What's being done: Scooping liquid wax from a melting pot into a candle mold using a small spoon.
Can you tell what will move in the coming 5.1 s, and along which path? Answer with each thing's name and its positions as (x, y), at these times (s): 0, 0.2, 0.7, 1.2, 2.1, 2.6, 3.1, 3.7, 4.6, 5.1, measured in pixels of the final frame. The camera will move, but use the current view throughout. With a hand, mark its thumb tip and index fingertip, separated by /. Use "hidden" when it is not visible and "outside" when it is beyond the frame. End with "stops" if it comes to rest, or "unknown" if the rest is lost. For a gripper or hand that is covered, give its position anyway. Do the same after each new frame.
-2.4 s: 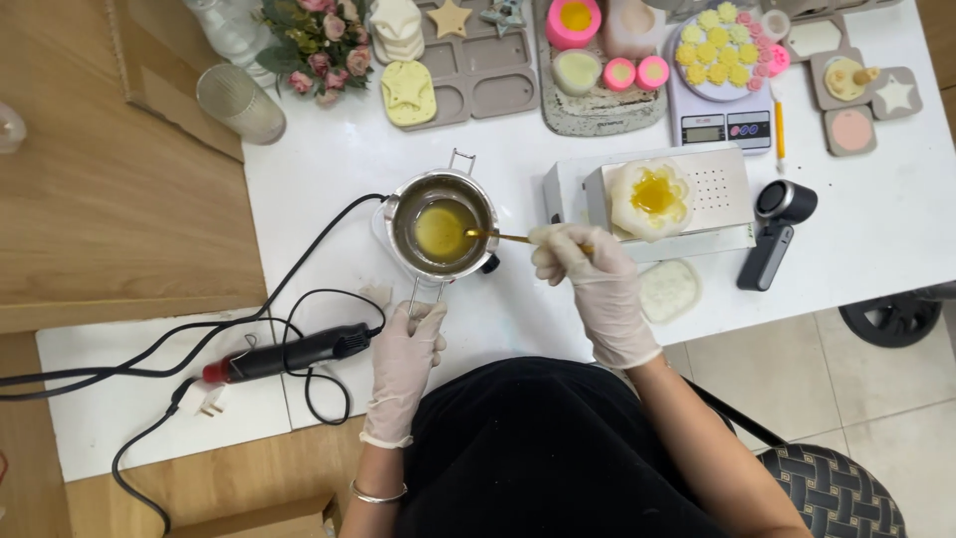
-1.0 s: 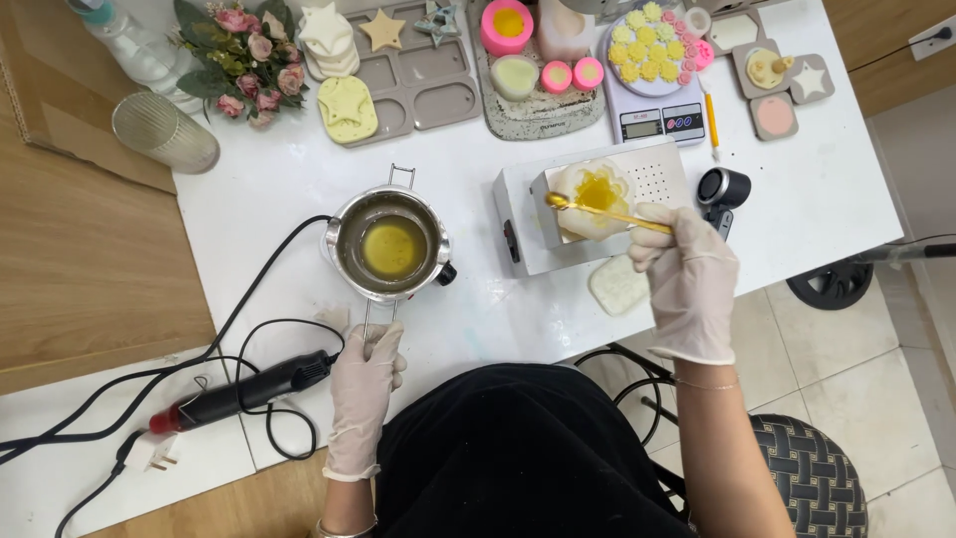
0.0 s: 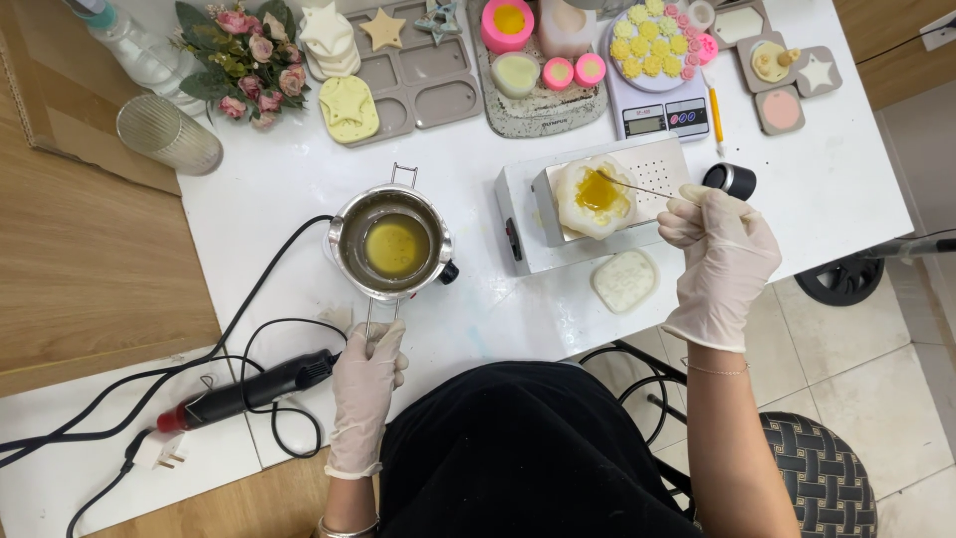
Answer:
long gold spoon: (657, 193) (662, 191) (456, 253) (440, 255) (637, 204) (648, 202) (657, 206) (435, 248) (459, 243) (647, 205)
right hand: (722, 190)/(696, 194) (744, 189)/(720, 230) (488, 234)/(466, 244) (477, 229)/(453, 240) (722, 205)/(677, 200) (726, 196)/(690, 197) (708, 206)/(676, 196) (467, 220)/(445, 236) (520, 217)/(488, 228) (726, 203)/(685, 200)

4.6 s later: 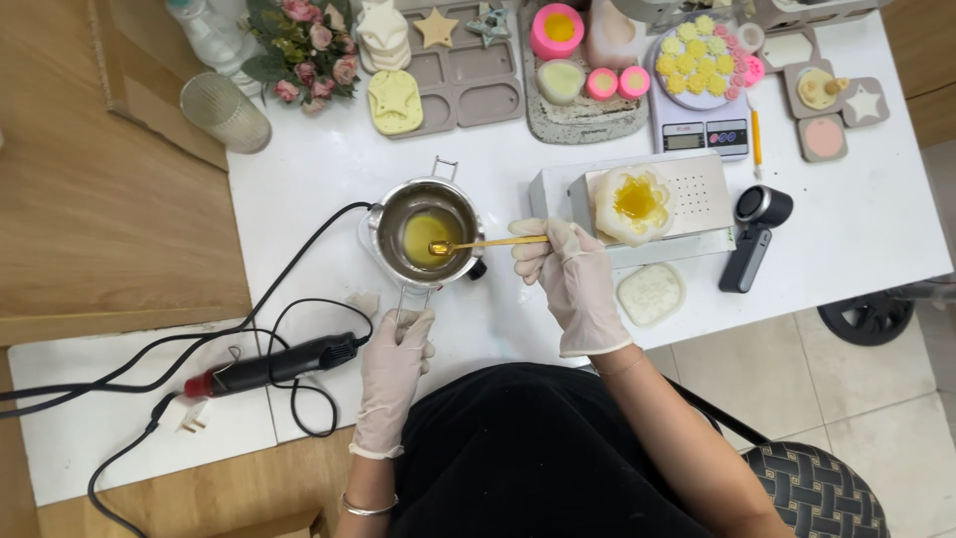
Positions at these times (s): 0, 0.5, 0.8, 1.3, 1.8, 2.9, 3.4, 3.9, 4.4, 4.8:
long gold spoon: (493, 242) (683, 221) (692, 226) (699, 233) (473, 246) (657, 221) (686, 230) (711, 238) (494, 247) (476, 247)
right hand: (556, 222)/(523, 230) (764, 225)/(722, 219) (761, 224)/(723, 221) (754, 241)/(720, 230) (500, 228)/(478, 239) (743, 217)/(695, 213) (762, 226)/(727, 224) (773, 232)/(737, 230) (526, 232)/(503, 241) (505, 227)/(483, 238)

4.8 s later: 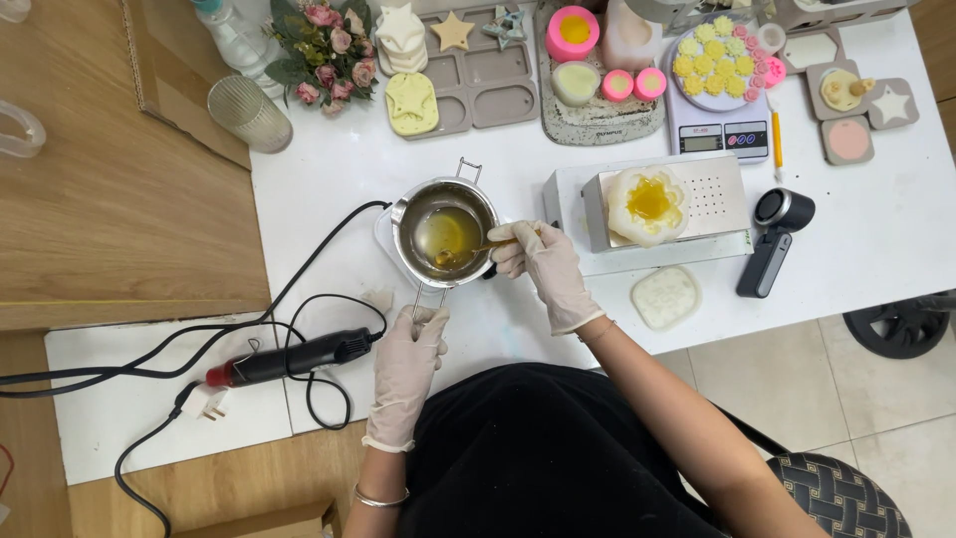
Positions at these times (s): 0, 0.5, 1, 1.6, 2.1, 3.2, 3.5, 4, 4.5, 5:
long gold spoon: (490, 245) (506, 244) (712, 222) (725, 230) (733, 225) (486, 247) (492, 241) (683, 215) (714, 237) (726, 244)
right hand: (519, 225)/(496, 236) (567, 222)/(534, 229) (799, 212)/(751, 212) (799, 215)/(755, 219) (810, 218)/(767, 221) (526, 216)/(503, 231) (546, 214)/(517, 226) (774, 208)/(726, 208) (801, 233)/(757, 232) (805, 242)/(763, 240)

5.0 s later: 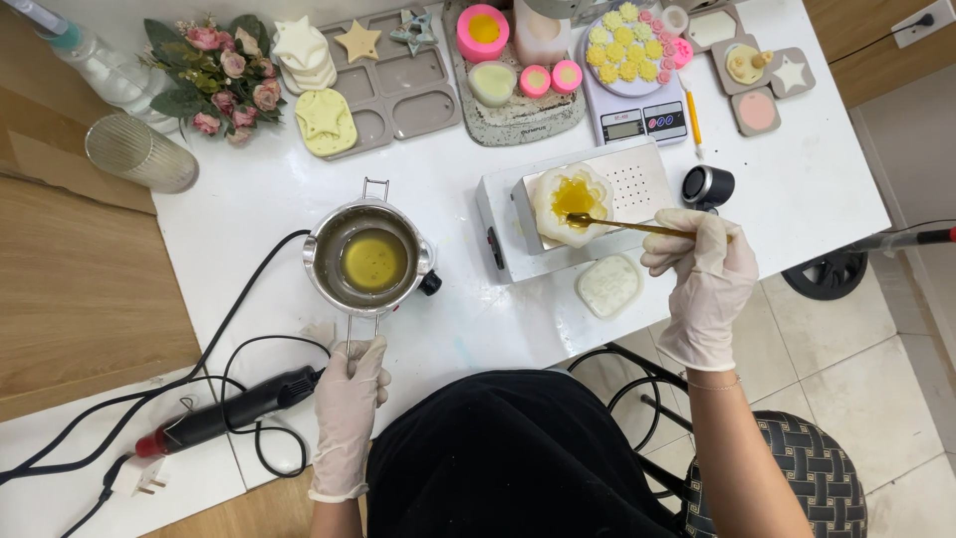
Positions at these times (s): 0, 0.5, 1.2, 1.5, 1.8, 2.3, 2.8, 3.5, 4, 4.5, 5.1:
long gold spoon: (648, 229) (643, 224) (414, 257) (416, 260) (413, 252) (564, 208) (634, 217) (647, 224) (560, 229) (425, 248) (433, 248)
right hand: (717, 218)/(681, 220) (706, 216)/(667, 217) (443, 225)/(425, 242) (448, 227)/(429, 244) (461, 220)/(438, 234) (638, 190)/(606, 194) (714, 199)/(676, 206) (707, 210)/(674, 215) (621, 217)/(592, 223) (451, 224)/(433, 240) (482, 216)/(459, 230)

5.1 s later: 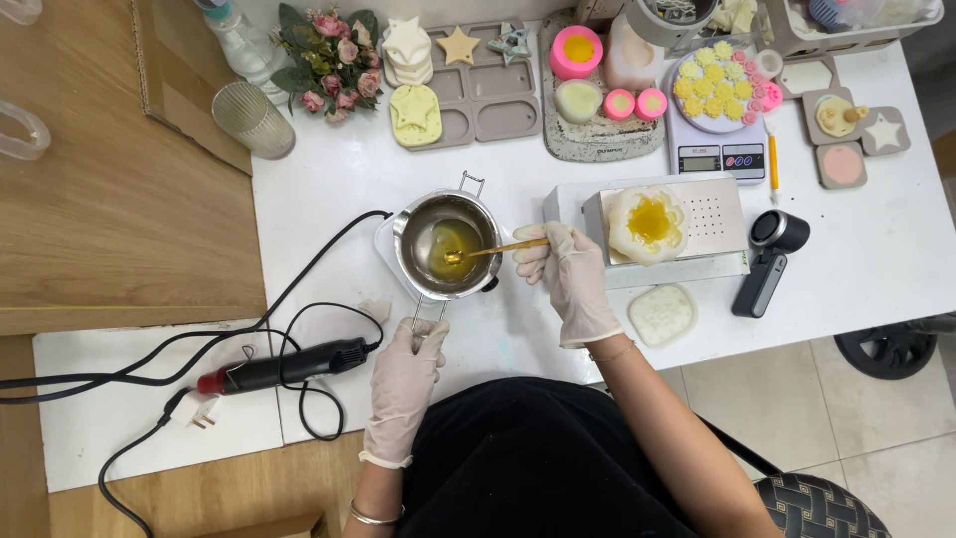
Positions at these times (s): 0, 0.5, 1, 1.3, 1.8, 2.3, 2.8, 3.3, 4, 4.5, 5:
long gold spoon: (500, 248) (621, 240) (718, 251) (717, 251) (727, 245) (673, 230) (503, 252) (503, 248) (512, 251) (696, 223) (725, 228)
right hand: (553, 225)/(528, 235) (704, 232)/(663, 232) (807, 249)/(765, 247) (799, 239)/(756, 243) (797, 232)/(756, 239) (744, 224)/(702, 225) (540, 231)/(515, 244) (537, 224)/(515, 237) (578, 226)/(542, 237) (781, 207)/(735, 213) (814, 197)/(767, 215)

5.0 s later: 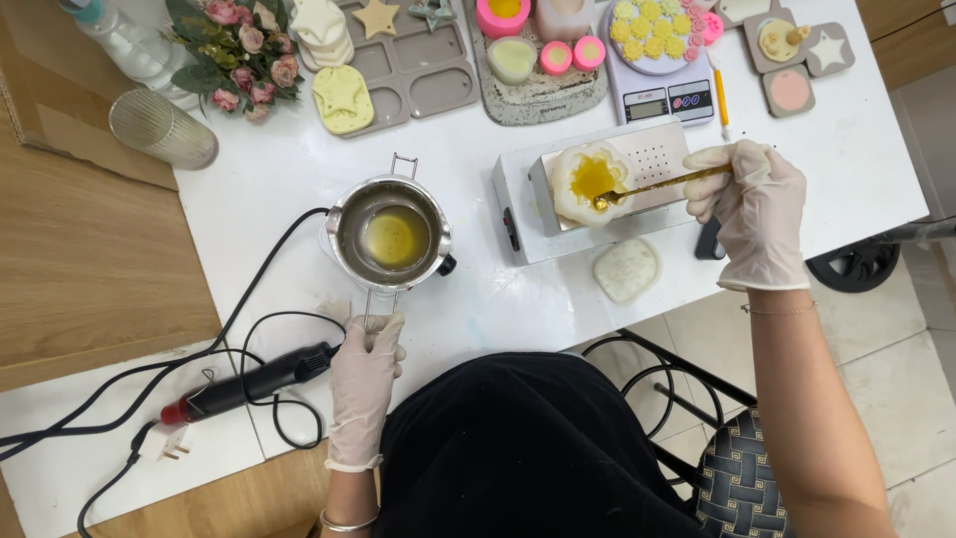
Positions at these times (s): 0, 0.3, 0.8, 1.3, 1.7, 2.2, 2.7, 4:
long gold spoon: (669, 181) (670, 180) (684, 176) (481, 229) (444, 238) (448, 237) (606, 183) (694, 176)
right hand: (753, 136)/(709, 161) (743, 134)/(705, 162) (758, 134)/(720, 156) (529, 206)/(501, 215) (476, 210)/(456, 228) (504, 202)/(476, 218) (690, 158)/(647, 168) (761, 135)/(728, 158)

